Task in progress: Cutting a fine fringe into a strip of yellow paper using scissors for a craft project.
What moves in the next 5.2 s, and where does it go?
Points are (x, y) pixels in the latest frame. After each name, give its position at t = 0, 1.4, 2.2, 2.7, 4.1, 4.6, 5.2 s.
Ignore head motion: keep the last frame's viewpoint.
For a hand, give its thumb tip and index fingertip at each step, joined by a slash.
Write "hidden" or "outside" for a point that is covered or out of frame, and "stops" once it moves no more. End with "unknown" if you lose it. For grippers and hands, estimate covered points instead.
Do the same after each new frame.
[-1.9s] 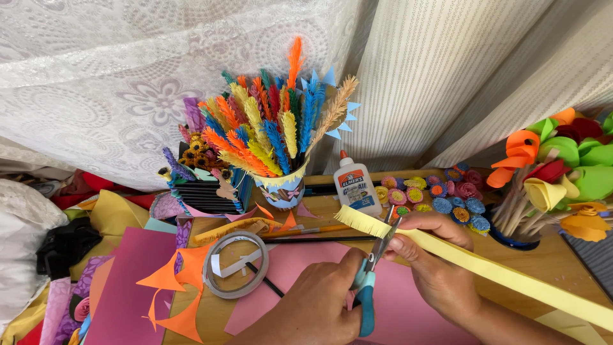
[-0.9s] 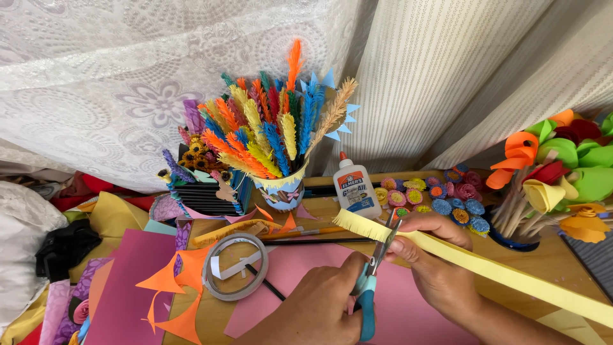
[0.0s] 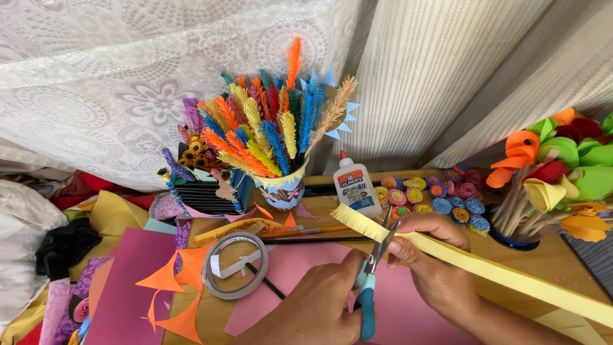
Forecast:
right hand: (394, 245)/(399, 232) (398, 241)/(406, 228) (396, 240)/(403, 228) (394, 239)/(402, 229) (403, 234)/(406, 220) (396, 240)/(400, 231) (393, 240)/(398, 229)

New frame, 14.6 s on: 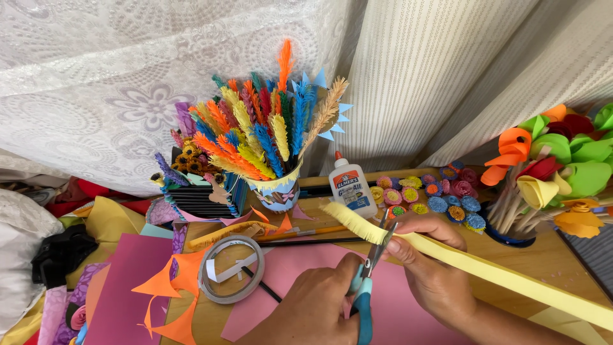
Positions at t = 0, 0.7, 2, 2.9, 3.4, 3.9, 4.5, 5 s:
left hand: (354, 316)/(358, 287) (348, 309)/(357, 281) (351, 310)/(358, 284) (352, 313)/(363, 270) (353, 313)/(362, 274) (350, 313)/(361, 278) (347, 312)/(360, 279) (352, 316)/(364, 268)
right hand: (391, 244)/(398, 233) (393, 242)/(400, 230) (393, 242)/(400, 233) (396, 241)/(404, 231) (394, 242)/(403, 233) (394, 240)/(402, 228) (395, 238)/(404, 227) (400, 237)/(407, 225)

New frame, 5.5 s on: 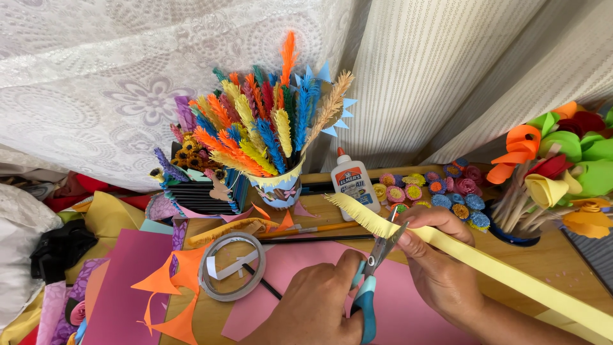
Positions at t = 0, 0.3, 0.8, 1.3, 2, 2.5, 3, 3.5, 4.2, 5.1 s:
left hand: (355, 312)/(366, 269) (353, 311)/(364, 273) stops

